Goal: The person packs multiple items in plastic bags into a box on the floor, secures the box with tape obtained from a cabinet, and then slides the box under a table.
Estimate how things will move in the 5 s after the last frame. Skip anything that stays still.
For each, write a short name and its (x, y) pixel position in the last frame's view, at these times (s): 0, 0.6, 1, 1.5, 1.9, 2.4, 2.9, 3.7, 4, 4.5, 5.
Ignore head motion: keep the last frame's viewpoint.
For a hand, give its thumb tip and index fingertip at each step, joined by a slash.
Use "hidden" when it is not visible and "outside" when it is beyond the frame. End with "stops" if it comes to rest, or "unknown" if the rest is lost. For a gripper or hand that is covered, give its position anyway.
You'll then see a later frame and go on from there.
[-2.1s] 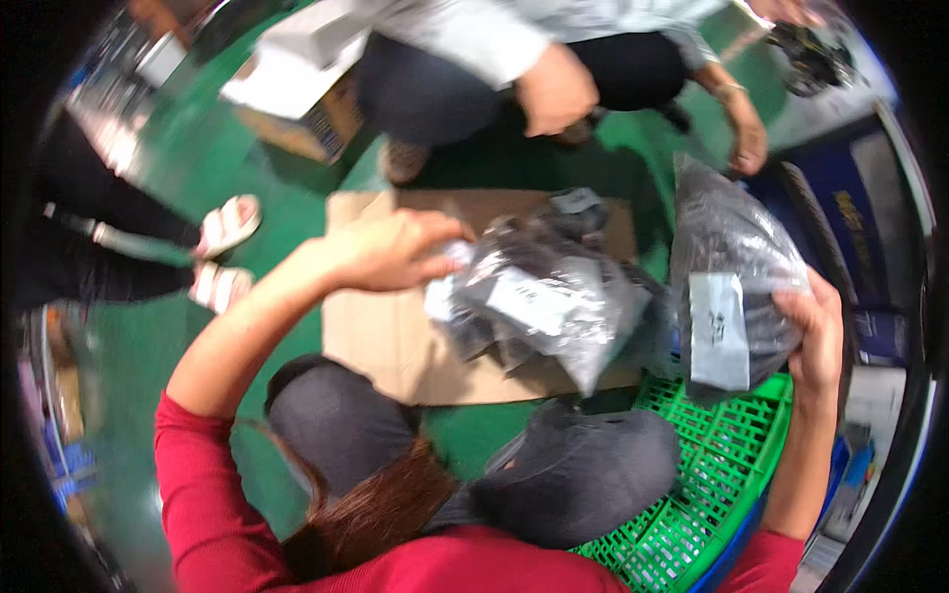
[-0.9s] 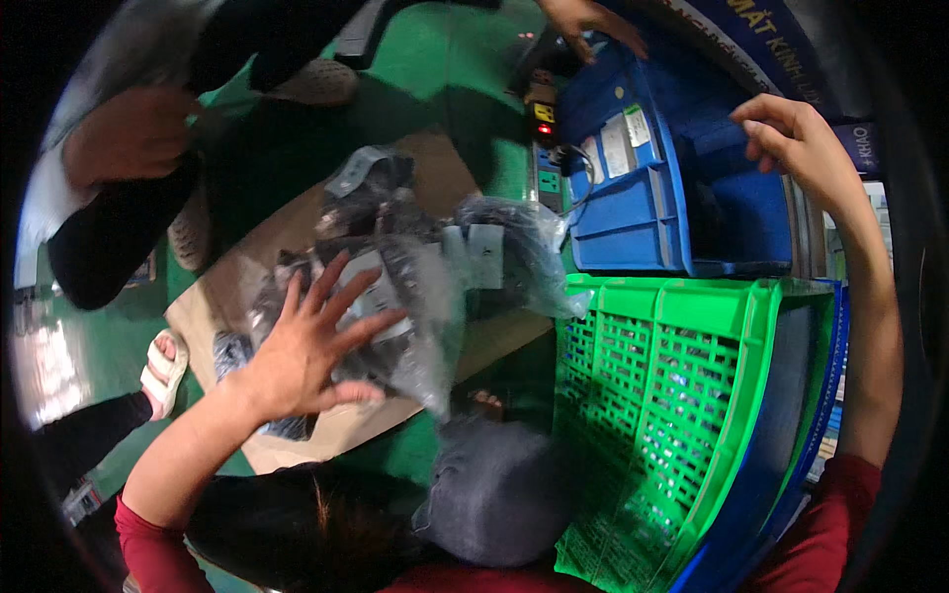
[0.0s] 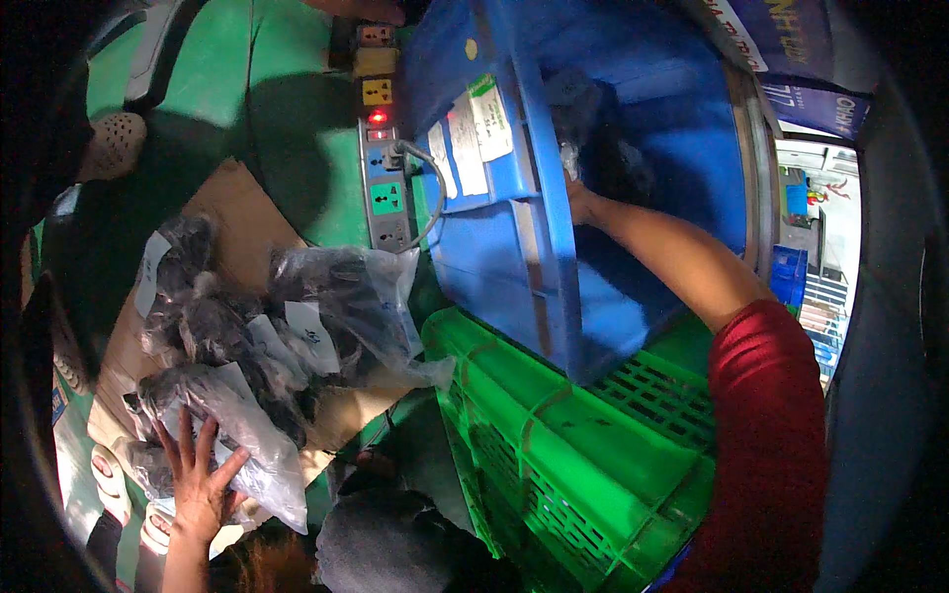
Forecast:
small clear bag of dark parts with white label: (571, 166) (637, 204) (719, 173) (174, 573) (169, 478) (155, 488) stops
clear bag of dark parts labeled 140: hidden hidden hidden hidden hidden hidden hidden (667, 226) (803, 311) (191, 476) (169, 460)
left hand: (237, 497)/(242, 452) (243, 491)/(244, 436) (253, 511)/(234, 454) (146, 574)/(146, 524) (163, 496)/(162, 494) (246, 506)/(208, 433) (246, 490)/(218, 426) (250, 478)/(218, 411) (243, 483)/(208, 410) unknown
right hand: (531, 219)/(531, 201) (698, 222)/(697, 209) (893, 302)/(860, 245) unknown

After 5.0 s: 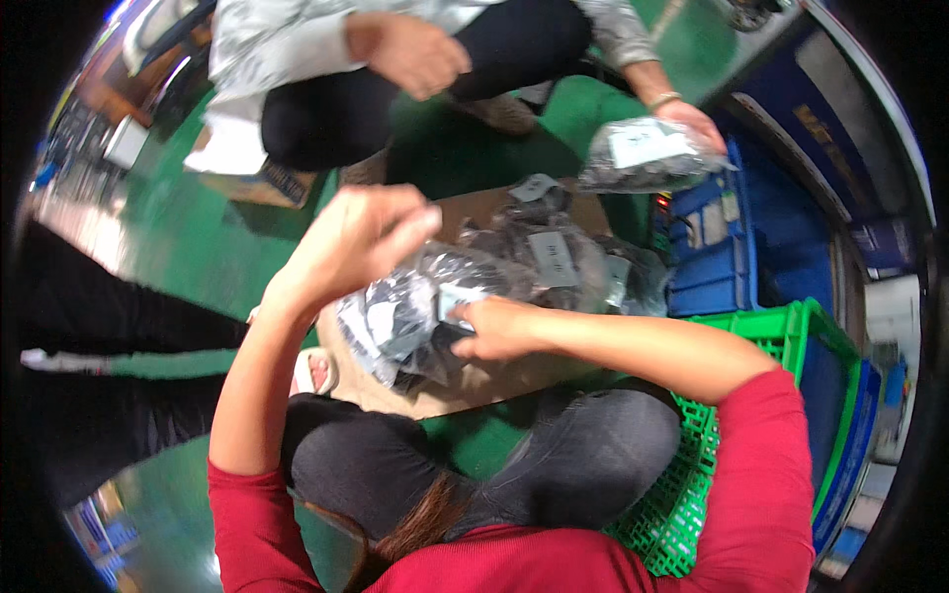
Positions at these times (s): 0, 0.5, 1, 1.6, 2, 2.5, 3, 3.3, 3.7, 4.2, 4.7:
clear bag of dark parts labeled 140: (437, 304) (402, 308) stops
left hand: (432, 227)/(426, 221) (505, 250)/(498, 236) (446, 359)/(385, 326) (543, 348)/(549, 286) (537, 345)/(527, 297) (528, 343)/(531, 292) (528, 341)/(532, 291) (529, 340)/(532, 290) (527, 340)/(531, 291) (530, 337)/(528, 290) (531, 339)/(541, 287)
right hand: (457, 351)/(458, 319) (800, 229)/(796, 230) (772, 266)/(770, 266) (764, 284)/(765, 286) (749, 290)/(751, 286) (713, 301)/(706, 301) (742, 319)/(741, 322) (743, 317)/(744, 319) (736, 313)/(733, 315) (708, 318)/(725, 298) (793, 274)/(784, 258)

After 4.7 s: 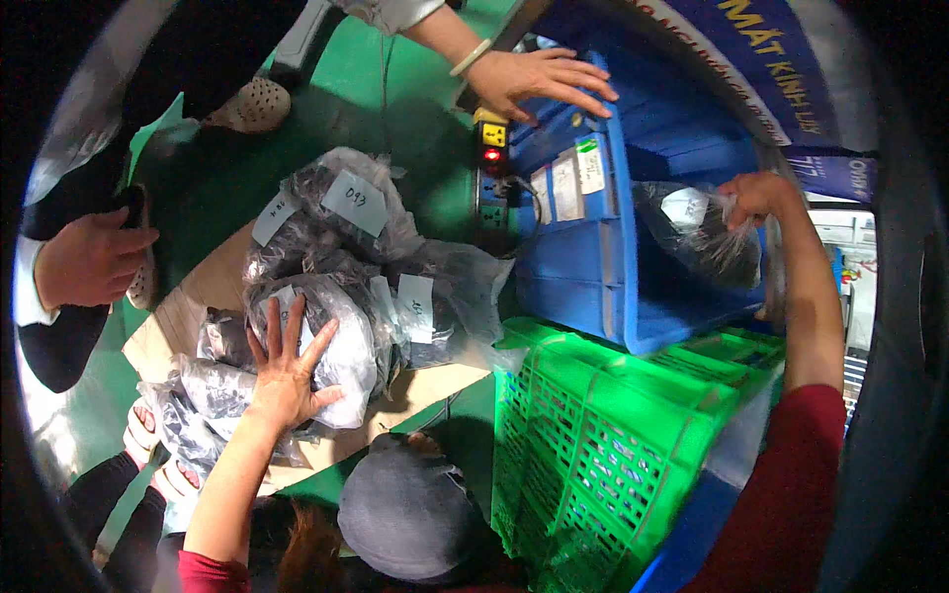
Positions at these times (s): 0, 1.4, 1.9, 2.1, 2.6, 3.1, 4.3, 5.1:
clear bag of black parts with pale label: (700, 230) (646, 203) (659, 199) (659, 199) (646, 219) (632, 184) hidden hidden
small crumpled bag of black parts: hidden hidden (585, 285) (608, 261) (617, 247) (627, 232) hidden hidden
left hand: (341, 398)/(332, 327) (327, 398)/(304, 325) (322, 400)/(302, 328) (325, 402)/(305, 332) (326, 403)/(305, 333) (323, 398)/(306, 330) (333, 404)/(308, 337) (237, 507)/(230, 464)
right hand: (736, 232)/(721, 202) (659, 209)/(655, 199) (583, 287)/(580, 270) (622, 256)/(609, 252) (654, 213)/(646, 216) (630, 188)/(634, 169) (669, 255)/(659, 254) (387, 417)/(395, 375)

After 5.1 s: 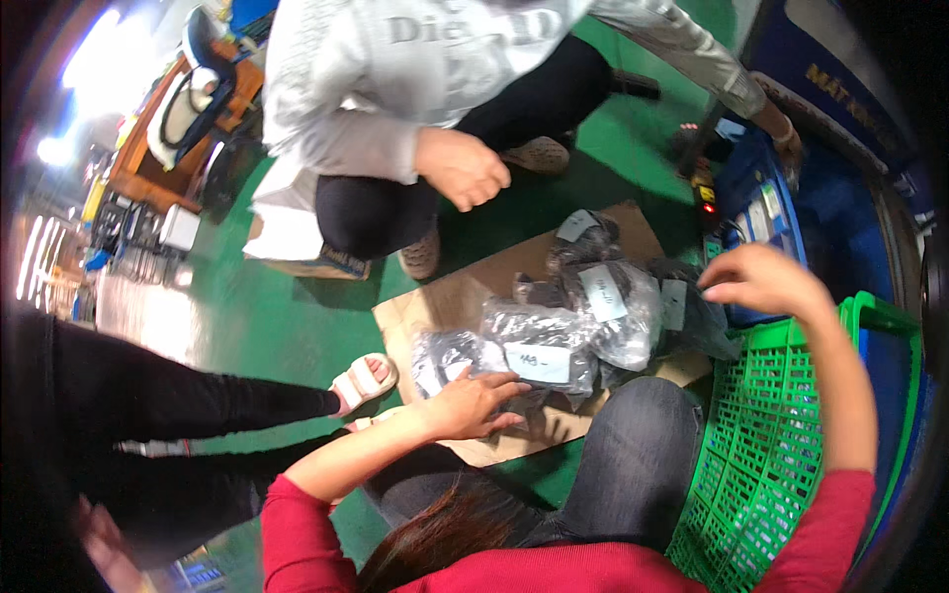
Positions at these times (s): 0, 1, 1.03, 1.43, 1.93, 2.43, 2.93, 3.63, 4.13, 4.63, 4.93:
large clear bag of dark parts labeled 09-10: (615, 311) (595, 319) (593, 317) (653, 317) (880, 218) (840, 292) hidden hidden hidden hidden hidden
clear bag of dark parts labeled 119: (537, 348) (537, 348) (537, 348) (537, 348) (537, 348) (537, 348) (537, 348) (543, 358) (573, 383) (615, 373) (788, 284)
clear bag of dark parts labeled 140: (449, 360) (449, 360) (449, 360) (449, 360) (449, 360) (449, 360) (475, 374) (478, 387) (532, 364) (542, 348) (772, 225)
left hand: (515, 422)/(524, 385) (508, 430)/(512, 400) (508, 431)/(513, 400) (517, 428)/(524, 394) (510, 416)/(515, 385) (536, 382)/(538, 357) (475, 346)/(478, 326) (482, 391)/(500, 357) (545, 347)/(542, 324) (448, 344)/(451, 339) (425, 363)/(428, 358)
right hand: (715, 299)/(711, 287) (593, 356)/(598, 317) (598, 349)/(606, 311) (670, 271)/(676, 241) (887, 173)/(877, 162) (835, 265)/(823, 257) (845, 250)/(846, 247) (532, 342)/(540, 334) (552, 347)/(550, 322) (618, 334)/(596, 322) (836, 217)/(810, 207)

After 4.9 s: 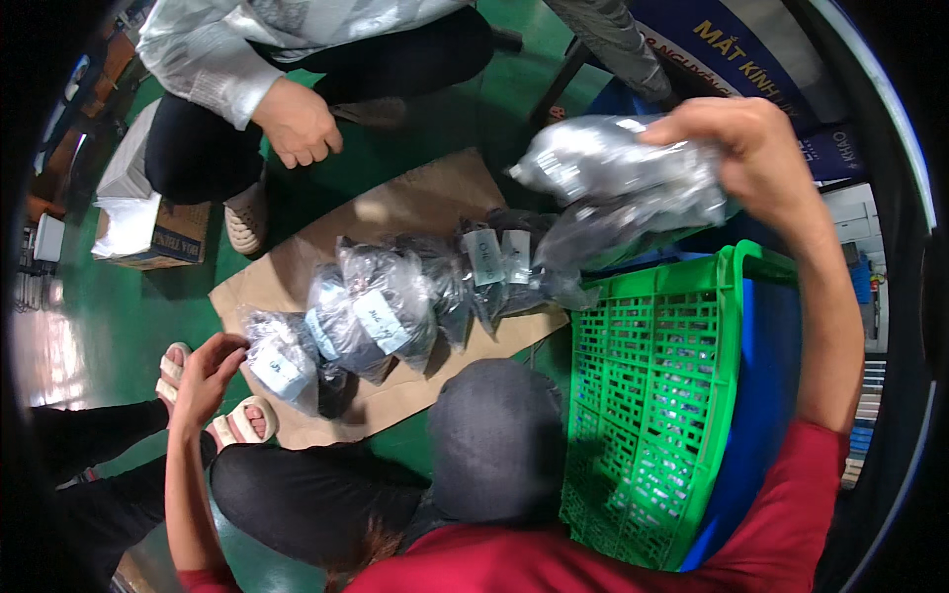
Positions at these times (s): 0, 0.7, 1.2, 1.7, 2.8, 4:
clear bag of dark parts labeled 119: (630, 225) (694, 234) hidden hidden hidden hidden
small clear bag of dark parts with white label: (282, 360) (282, 360) (282, 360) (302, 368) (349, 341) hidden
clear bag of dark parts labeled 028-15: (390, 301) (390, 301) (390, 301) (390, 301) (435, 315) (684, 218)
left hand: (240, 355)/(244, 348) (223, 525)/(224, 518) (253, 430)/(250, 421) (305, 358)/(305, 312) (398, 294)/(384, 237) (204, 390)/(207, 384)
right hand: (699, 150)/(660, 136) (713, 224)/(712, 225) (726, 201)/(721, 196) (424, 290)/(434, 266) (403, 334)/(377, 230) (733, 183)/(722, 176)

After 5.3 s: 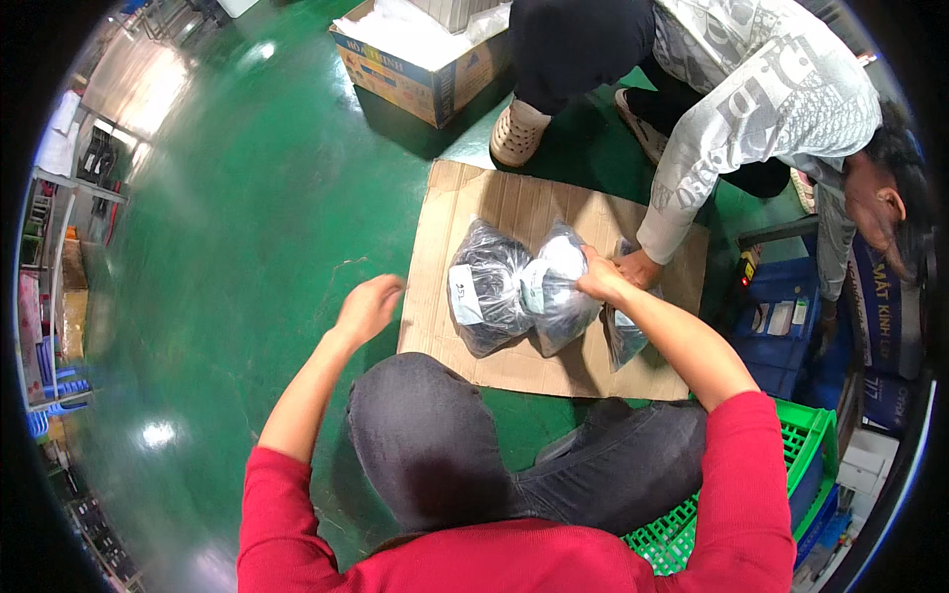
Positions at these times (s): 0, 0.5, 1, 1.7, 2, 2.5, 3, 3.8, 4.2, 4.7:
plump clear bag of dark parts with label: (560, 289) (712, 340) (846, 358) (819, 381) (819, 381) (819, 381) hidden hidden hidden hidden
clear bag of black parts labeled 151: (486, 289) (492, 295) (478, 299) (660, 301) (826, 372) (856, 361) (807, 354) hidden hidden hidden
flat brown cardboard sheet: (552, 285) (552, 285) (552, 285) (552, 285) (552, 285) (552, 285) (552, 285) (552, 285) (600, 267) (650, 300)
left hand: (396, 298)/(401, 290) (488, 299)/(516, 290) (460, 297)/(470, 289) (657, 300)/(665, 289) (854, 357)/(865, 343) (820, 320)/(827, 297) (403, 282)/(395, 275) (443, 266)/(448, 260) (475, 238)/(482, 228) (513, 256)/(528, 226)
right hand: (581, 285)/(585, 245) (757, 364)/(731, 347) (877, 381)/(879, 364) (831, 377)/(835, 365) (833, 364)/(864, 319) (884, 380)/(886, 380) (829, 324)/(830, 329) (705, 415)/(711, 410) (683, 386)/(688, 380) (715, 383)/(711, 386)

